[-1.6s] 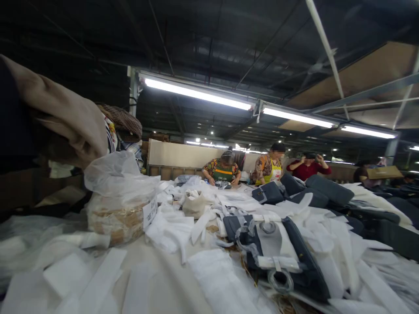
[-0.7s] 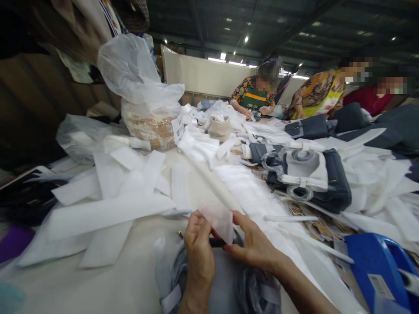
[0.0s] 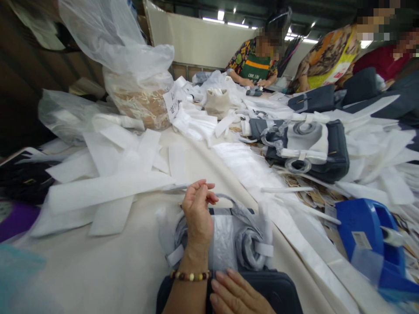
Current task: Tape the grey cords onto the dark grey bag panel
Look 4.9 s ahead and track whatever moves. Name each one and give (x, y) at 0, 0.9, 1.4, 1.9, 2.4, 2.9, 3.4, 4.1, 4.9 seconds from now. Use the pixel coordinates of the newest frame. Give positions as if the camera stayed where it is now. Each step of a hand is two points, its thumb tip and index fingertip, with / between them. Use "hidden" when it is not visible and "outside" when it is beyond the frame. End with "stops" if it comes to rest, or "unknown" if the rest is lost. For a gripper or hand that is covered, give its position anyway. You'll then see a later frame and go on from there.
translucent plastic band: (222, 240) (236, 291) (228, 268) (227, 286) (227, 288) (235, 307) (233, 274) (236, 285) (229, 258)
dark grey bag with coiled cords: (226, 279) (226, 279) (226, 279) (226, 279) (219, 287) (222, 277) (228, 267) (232, 273) (232, 283)
left hand: (206, 186)/(204, 184) (242, 266)/(251, 259) outside/(236, 309) outside outside outside/(237, 313) outside/(242, 295) outside/(242, 296) outside

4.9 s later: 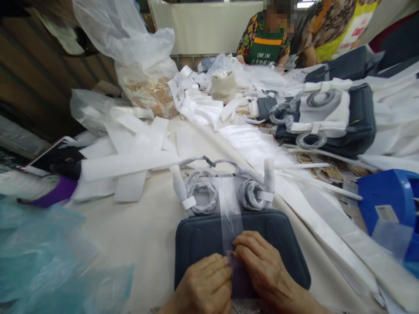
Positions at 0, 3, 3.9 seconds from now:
translucent plastic band: (231, 220) (231, 236) (229, 207)
left hand: (228, 281)/(236, 283) (239, 291)/(246, 276) (238, 287)/(241, 277)
right hand: (238, 252)/(233, 257) outside (236, 236)/(235, 226)

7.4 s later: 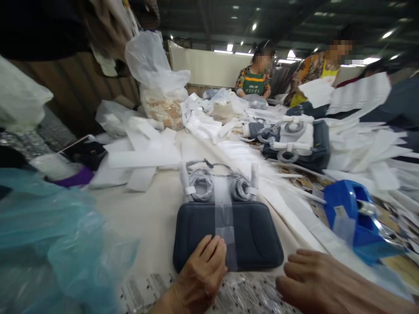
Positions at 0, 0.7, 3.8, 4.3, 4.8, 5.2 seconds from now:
translucent plastic band: (224, 218) (221, 201) hidden hidden hidden (230, 185)
dark grey bag with coiled cords: (226, 227) (226, 227) hidden hidden hidden (224, 202)
brown hang tag with string: hidden hidden hidden hidden (367, 167) (322, 186)
left hand: (223, 264)/(228, 249) (225, 265)/(225, 259) unknown
right hand: (291, 289)/(295, 310) (223, 224)/(223, 230) unknown

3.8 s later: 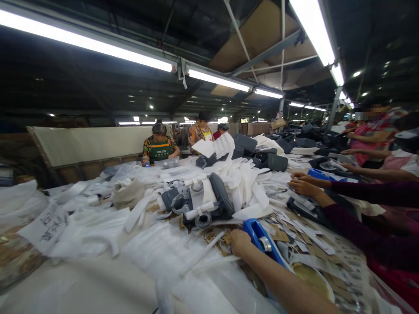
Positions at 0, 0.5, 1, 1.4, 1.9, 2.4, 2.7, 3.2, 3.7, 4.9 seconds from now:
brown hang tag with string: hidden hidden (233, 243) outside outside outside outside hidden hidden hidden

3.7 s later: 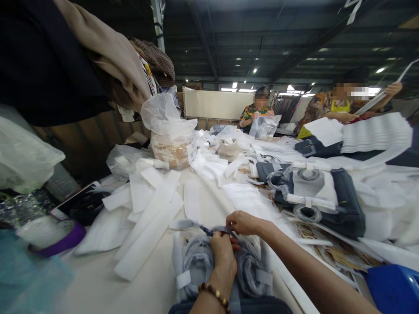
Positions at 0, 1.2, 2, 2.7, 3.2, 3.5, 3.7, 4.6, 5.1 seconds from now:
brown hang tag with string: hidden hidden hidden hidden hidden hidden hidden (228, 217) (221, 229)
white foam strip: (151, 235) (151, 235) (151, 235) (151, 235) (151, 235) (151, 235) (151, 235) (151, 235) (153, 220)
left hand: (227, 229)/(231, 230) (231, 240)/(233, 234) (233, 243)/(230, 230) (231, 240)/(233, 245) (229, 237)/(232, 245) (229, 239)/(232, 247) (224, 237)/(227, 241) (232, 254)/(234, 240) (145, 243)/(142, 240)
right hand: (226, 231)/(227, 229) (230, 222)/(235, 219) (238, 237)/(233, 235) (236, 251)/(232, 243) (232, 234)/(228, 228) (236, 226)/(232, 229) (240, 225)/(236, 226) (230, 211)/(234, 220) (260, 275)/(252, 268)

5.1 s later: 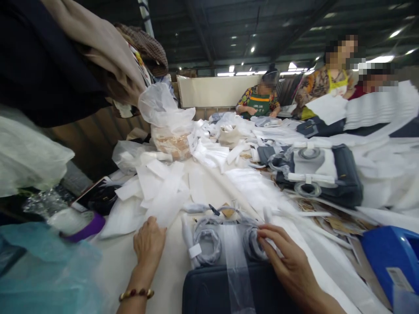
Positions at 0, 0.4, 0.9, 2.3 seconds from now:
dark grey bag with coiled cords: (236, 283) (236, 283) (236, 283) (255, 276)
white foam strip: (165, 205) (228, 218) outside outside
left hand: (161, 224)/(158, 222) (223, 230)/(218, 226) outside outside
right hand: (265, 239)/(258, 235) (295, 264)/(287, 245) outside outside

